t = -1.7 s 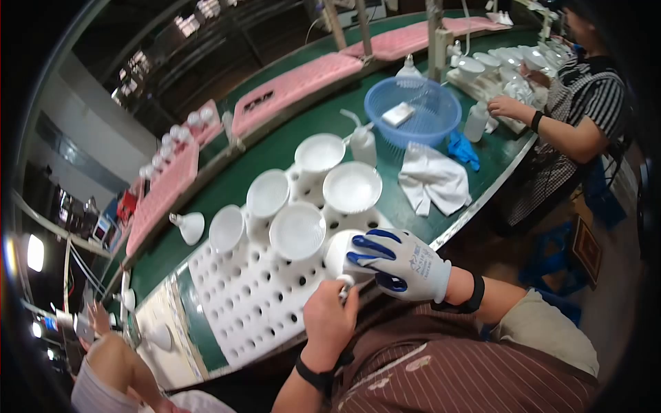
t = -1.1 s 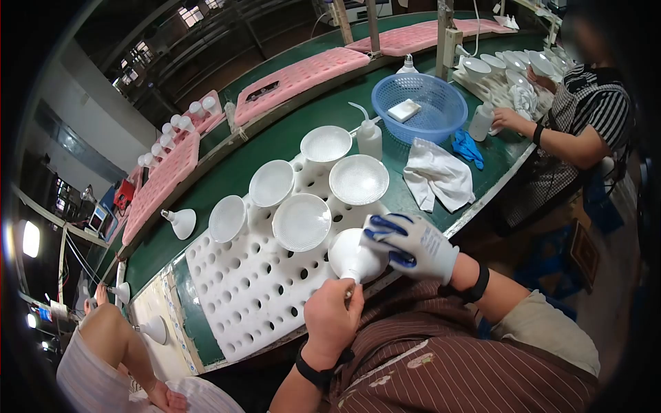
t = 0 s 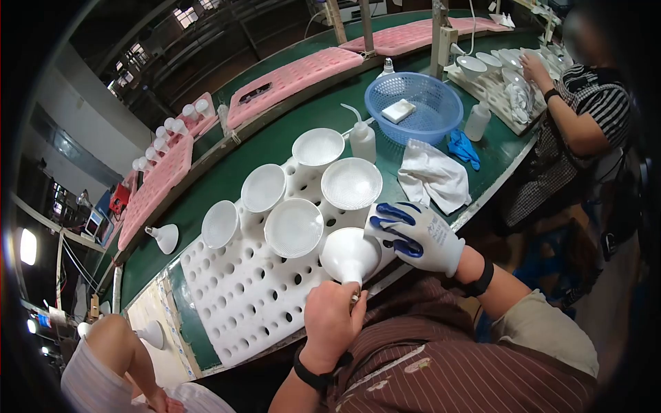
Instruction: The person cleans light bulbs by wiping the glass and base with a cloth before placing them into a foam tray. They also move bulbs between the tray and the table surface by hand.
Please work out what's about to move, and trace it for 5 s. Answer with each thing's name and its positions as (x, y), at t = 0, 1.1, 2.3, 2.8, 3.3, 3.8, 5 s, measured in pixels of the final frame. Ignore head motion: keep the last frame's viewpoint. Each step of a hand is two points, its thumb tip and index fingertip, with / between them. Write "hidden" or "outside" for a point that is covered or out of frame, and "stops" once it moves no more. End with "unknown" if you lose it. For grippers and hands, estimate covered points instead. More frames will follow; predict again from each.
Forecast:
white reflector light bulb: (350, 258) (339, 282) (358, 262) (355, 274) (330, 284) (345, 273) (348, 232)
white cloth: (433, 177) (433, 177) (371, 246) (378, 242) (339, 272) (387, 231) (326, 288)
small white sponge block: (372, 223) (298, 173) (314, 183) stops
left hand: (361, 293)/(356, 284) (336, 298)/(327, 294) (348, 268)/(341, 267) (309, 267)/(318, 274) (347, 266)/(340, 252) (325, 271)/(376, 251) (295, 299)/(339, 258)
right hand: (395, 248)/(372, 224) (300, 207)/(302, 187) (371, 239)/(365, 224) (376, 236)/(368, 216) (353, 282)/(338, 227) (391, 216)/(379, 188) (365, 316)/(327, 293)

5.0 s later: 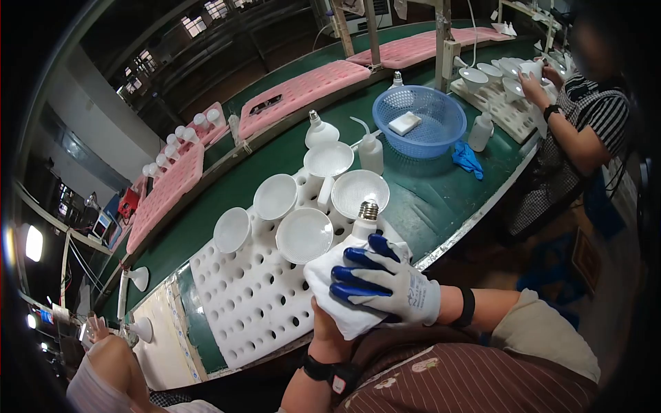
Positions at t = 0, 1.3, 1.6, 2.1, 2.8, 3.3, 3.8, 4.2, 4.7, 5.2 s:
white reflector light bulb: (358, 237) (328, 266) (307, 295) (344, 299) (307, 308) (308, 303) (325, 302) (358, 331) (352, 316) (344, 274)
white cloth: (338, 289) (362, 274) (386, 318) (368, 287) (379, 295) (379, 283) (351, 283) (362, 295) (401, 261) (401, 261)
left hand: (307, 301)/(349, 264) (399, 294)/(397, 281) (349, 307)/(352, 307) (382, 330)/(378, 326) (337, 349)/(341, 337) (333, 341)/(339, 332) (368, 343)/(371, 325) (362, 335)/(355, 306) (349, 325)/(345, 306) (335, 303)/(323, 284)
right hand: (373, 317)/(338, 294) (357, 280)/(353, 261) (410, 303)/(395, 268) (356, 270)/(346, 233) (364, 282)/(348, 280) (372, 278)/(356, 260) (352, 264)/(339, 228) (344, 285)/(326, 263) (390, 241)/(381, 229) (399, 243)/(388, 227)

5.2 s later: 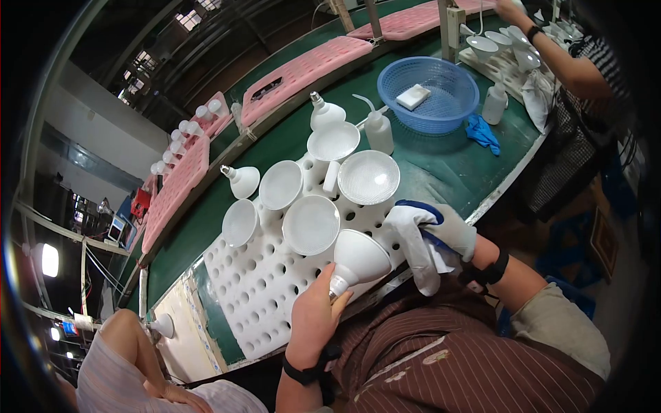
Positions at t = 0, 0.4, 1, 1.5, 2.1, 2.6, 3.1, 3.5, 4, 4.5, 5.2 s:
white reflector light bulb: (357, 260) (371, 249) (377, 254) (344, 258) (367, 272) (374, 268) (212, 229) (213, 196) (211, 209) stops
white cloth: (416, 246) (404, 247) (454, 209) (454, 194) (379, 239) (440, 204) (433, 210) stops
white reflector light bulb: (240, 223) (240, 223) (240, 223) (240, 223) (240, 223) (240, 223) (240, 223) (240, 223) (240, 223) (240, 226) (238, 244)
left hand: (349, 291)/(336, 272) (384, 261)/(376, 244) (397, 298)/(409, 277) (368, 310)/(384, 288) (391, 315)/(404, 299) (386, 316)/(399, 302) (191, 246)/(182, 238) (197, 189)/(195, 188) (207, 211)/(216, 214) (232, 229)/(246, 220) (231, 248)/(234, 234)
right hand: (414, 225)/(402, 208) (417, 241)/(395, 205) (459, 184)/(445, 176) (458, 171)/(448, 165) (372, 229)/(367, 209) (447, 183)/(444, 162) (437, 200)/(434, 177) (441, 201)/(437, 180) (442, 203)/(438, 182) (439, 199)/(435, 179) (440, 190)/(437, 173)

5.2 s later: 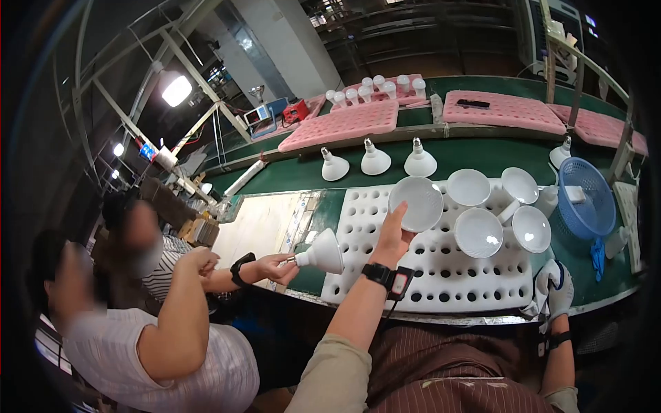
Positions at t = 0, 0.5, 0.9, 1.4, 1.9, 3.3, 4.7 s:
small white sponge block: (508, 212) (508, 212) (508, 212) (508, 212) (508, 212) (504, 290) (494, 276)
white reflector light bulb: (322, 253) (322, 253) (322, 253) (322, 253) (370, 257) (469, 280) (486, 282)
left hand: (403, 202)/(405, 194) (398, 196)/(412, 199) (406, 211)/(412, 215) (348, 251)/(326, 240) (341, 251)/(341, 252) (447, 283)/(442, 276) (463, 282)/(458, 283)
right hand: (552, 278)/(558, 263) (552, 279)/(559, 264) (552, 279)/(558, 264) (561, 267)/(573, 246) (565, 258)/(575, 224) (499, 326)/(507, 303) (493, 289)/(495, 264)

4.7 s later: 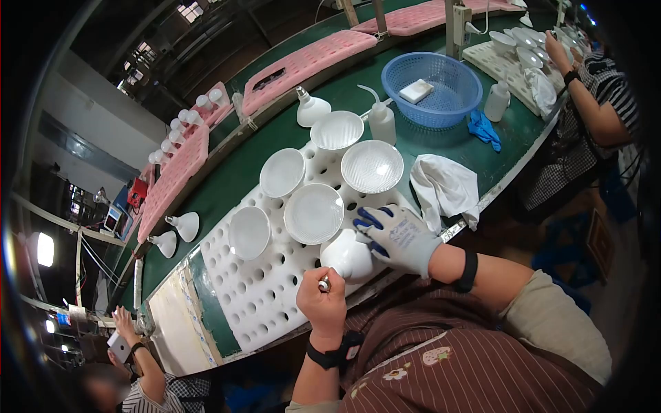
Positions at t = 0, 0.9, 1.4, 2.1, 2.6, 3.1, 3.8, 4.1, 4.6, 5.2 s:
small white sponge block: (364, 234) (355, 253) (390, 251) (375, 249) (376, 242) (365, 246) (384, 229) (371, 252) (384, 249) (398, 245)
white reflector light bulb: (346, 258) (349, 255) (363, 252) (367, 247) (367, 253) (361, 256) (375, 251) (373, 243) (383, 235) (380, 233)
left hand: (330, 268)/(327, 272) (333, 251)/(329, 258) (322, 266)/(322, 269) (351, 251)/(347, 257) (341, 251)/(338, 258) (336, 255)/(335, 262) (356, 265)/(353, 269) (352, 247)/(352, 239) (345, 241)/(345, 230) (346, 235)/(346, 226)
right hand: (372, 247)/(356, 224) (374, 270)/(360, 252) (407, 267)/(392, 240) (395, 267)/(382, 248) (391, 258)/(377, 231) (384, 267)/(371, 244) (394, 241)/(382, 224) (397, 269)/(378, 245) (407, 255)/(392, 235) (405, 261)/(392, 236)

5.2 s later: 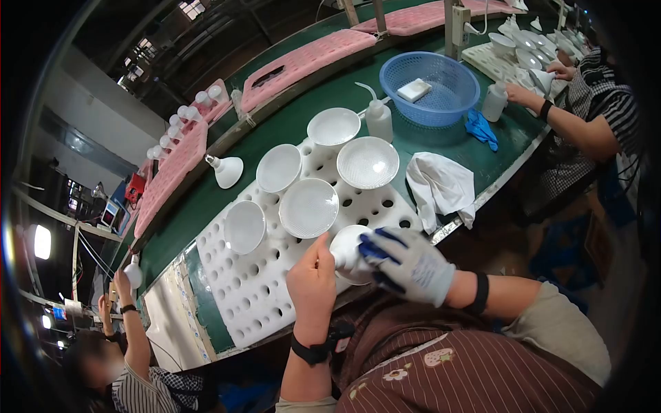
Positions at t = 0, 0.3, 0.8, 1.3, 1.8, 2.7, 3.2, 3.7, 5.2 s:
white cloth: (440, 188) (440, 188) (440, 188) (440, 188) (440, 188) (379, 230) (391, 213) (397, 243) (355, 241)
small white sponge block: (378, 257) (385, 255) (353, 221) (320, 186) (289, 154) (330, 170) stops
white reflector light bulb: (349, 254) (349, 251) (337, 250) (339, 253) (348, 253) (365, 229) (363, 240) (361, 241) (349, 247)
left hand: (322, 248)/(324, 237) (314, 247)/(316, 240) (293, 256)/(301, 252) (299, 265)/(305, 256) (314, 265)/(318, 258) (354, 229)/(346, 212) (332, 243)/(327, 227) (331, 229)/(330, 220) (329, 231)/(334, 228)
right hand: (381, 276)/(368, 251) (402, 272)/(390, 256) (405, 252)/(389, 229) (288, 167)/(295, 152) (300, 172)/(299, 163) (394, 235)/(387, 206) (397, 214)/(387, 193) (422, 258)/(401, 241) (379, 271)/(360, 249)

